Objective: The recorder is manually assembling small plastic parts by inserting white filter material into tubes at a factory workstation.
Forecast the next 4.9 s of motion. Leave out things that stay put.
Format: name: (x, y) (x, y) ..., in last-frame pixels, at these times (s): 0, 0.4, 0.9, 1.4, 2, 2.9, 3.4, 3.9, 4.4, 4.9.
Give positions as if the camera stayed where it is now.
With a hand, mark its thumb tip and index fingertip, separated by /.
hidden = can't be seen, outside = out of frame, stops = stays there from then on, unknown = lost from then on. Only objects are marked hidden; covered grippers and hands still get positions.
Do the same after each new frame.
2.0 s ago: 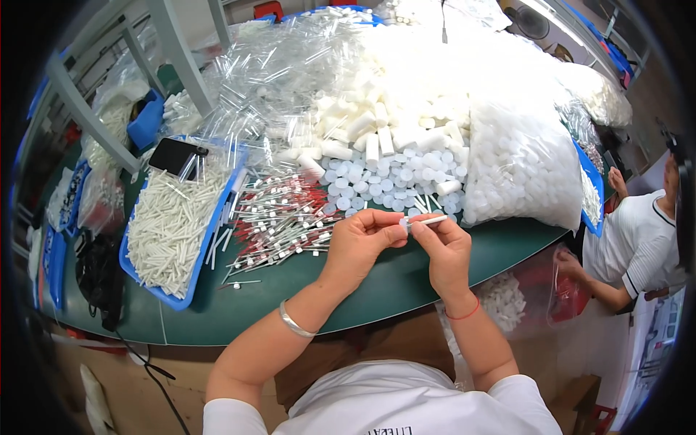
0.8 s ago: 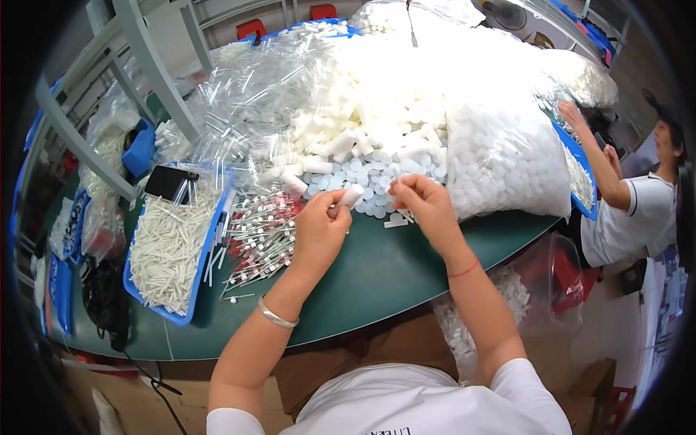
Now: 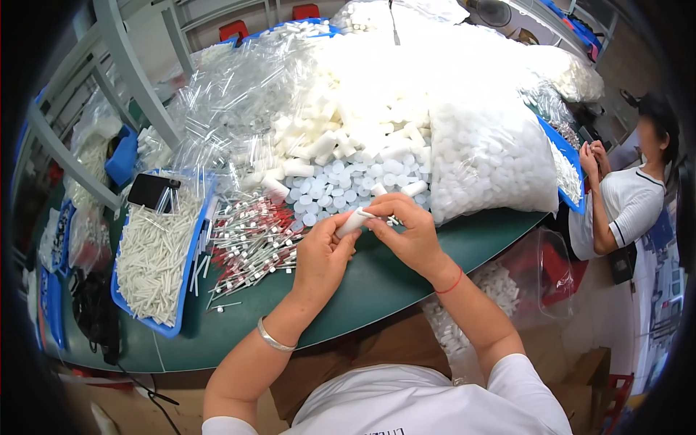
white plastic tube: (352, 223) (359, 228) (364, 228) (383, 201) (361, 249) (379, 305) (396, 333) (422, 346) hidden hidden
left hand: (354, 233)/(348, 212) (352, 229)/(358, 221) (357, 212)/(354, 198) (319, 170)/(322, 158) (369, 248)/(361, 239) (373, 291)/(382, 313) (387, 306)/(400, 327) (415, 309)/(432, 338) (426, 346)/(430, 350) (316, 298)/(312, 289)
right hand: (370, 222)/(369, 212) (386, 226)/(382, 218) (376, 238)/(369, 219) (384, 212)/(385, 196) (378, 258)/(369, 239) (378, 303)/(352, 280) (401, 311)/(375, 293) (418, 363)/(427, 322) (446, 360)/(462, 337) (375, 258)/(373, 250)

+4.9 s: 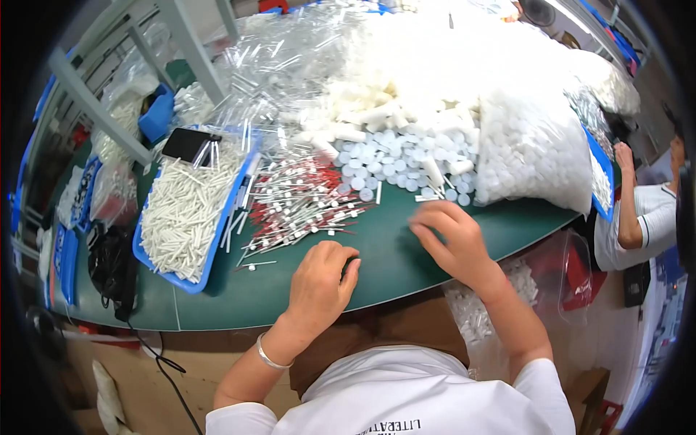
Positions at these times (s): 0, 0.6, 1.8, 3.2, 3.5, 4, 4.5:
thin white sleeve: (427, 198) hidden hidden (430, 224) (440, 208) (465, 197) (468, 200)
small white plug with red wires: hidden hidden (453, 185) (437, 223) (452, 209) (446, 197) (445, 198)
left hand: (355, 264)/(352, 255) (348, 266)/(347, 255) (420, 203)/(421, 201) (422, 226)/(420, 218) (417, 201)/(421, 185) (412, 199)/(415, 190) (408, 197)/(412, 190)
right hand: (420, 230)/(420, 221) (350, 197)/(350, 195) (461, 182)/(457, 177) (439, 226)/(432, 207) (451, 215)/(452, 209) (448, 200)/(448, 192) (449, 202)/(450, 193)

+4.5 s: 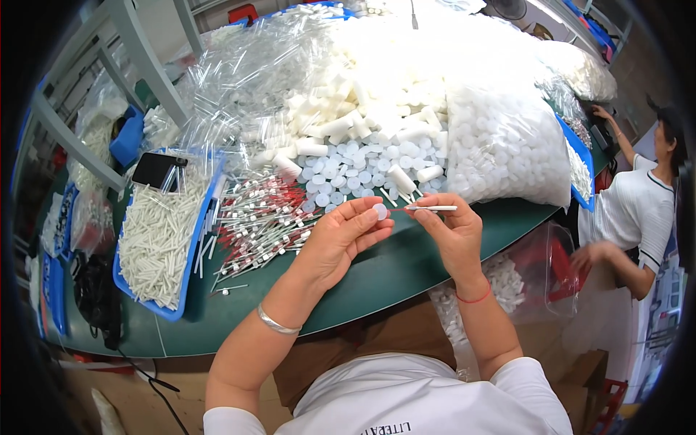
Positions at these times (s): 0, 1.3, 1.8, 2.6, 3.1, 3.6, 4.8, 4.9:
white plastic tube: (401, 179) (401, 179) (401, 179) (374, 211) (373, 233) (362, 221) (377, 188) (377, 192)
thin white sleeve: (437, 208) (421, 222) (452, 208) (425, 208) (396, 228) (378, 218) hidden hidden
small white plug with red wires: (413, 208) (402, 221) (434, 206) hidden hidden hidden hidden hidden
translucent round cap: (380, 212) (392, 220) (426, 203) (406, 204) (383, 220) hidden hidden hidden
left hand: (374, 210)/(379, 201) (392, 227)/(389, 214) (420, 211)/(417, 195) (378, 222)/(371, 210) (364, 221)/(378, 220) (364, 221)/(356, 202) (342, 212)/(339, 188) (348, 220)/(345, 197)
right hand: (417, 212)/(418, 203) (403, 224)/(403, 219) (436, 209)/(434, 204) (410, 214)/(409, 205) (395, 226)/(392, 218) (388, 226)/(374, 205) (378, 197)/(374, 171) (380, 201)/(375, 174)

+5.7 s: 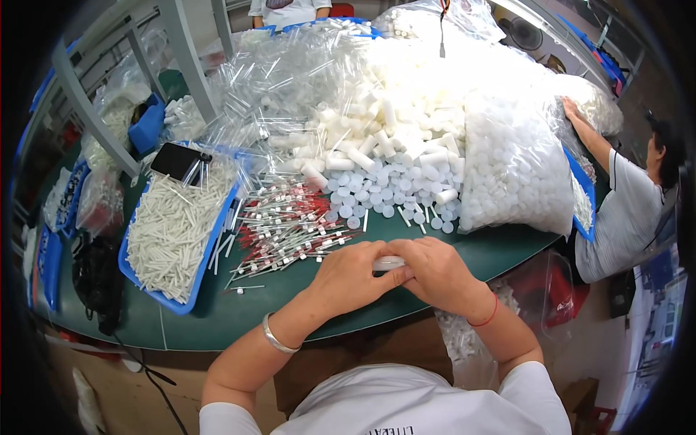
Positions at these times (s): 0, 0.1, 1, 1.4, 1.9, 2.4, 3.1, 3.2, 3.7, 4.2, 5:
white plastic tube: (388, 263) (392, 263) (398, 297) (397, 300) (431, 325) hidden hidden hidden hidden hidden hidden
small white plug with red wires: (241, 290) (241, 290) (241, 290) (241, 290) (241, 290) (241, 290) (271, 281) (303, 271) (425, 233) (412, 228) (402, 235)
left hand: (408, 267)/(390, 258) (404, 268)/(383, 270) (392, 276)/(400, 304) (392, 265)/(403, 296) (422, 286)/(442, 318) (240, 301)/(237, 292) (272, 285)/(269, 281) (295, 280)/(295, 274) (375, 228)/(363, 222) (382, 222)/(375, 220) (197, 263)/(157, 224)
right hand: (395, 269)/(393, 254) (399, 276)/(395, 239) (397, 298)/(373, 277) (408, 276)/(381, 265) (428, 342)/(440, 301) (469, 363)/(486, 343) (294, 290)/(284, 259) (308, 282)/(301, 254) (434, 222)/(420, 221) (414, 230)/(406, 228) (405, 240)/(402, 238)

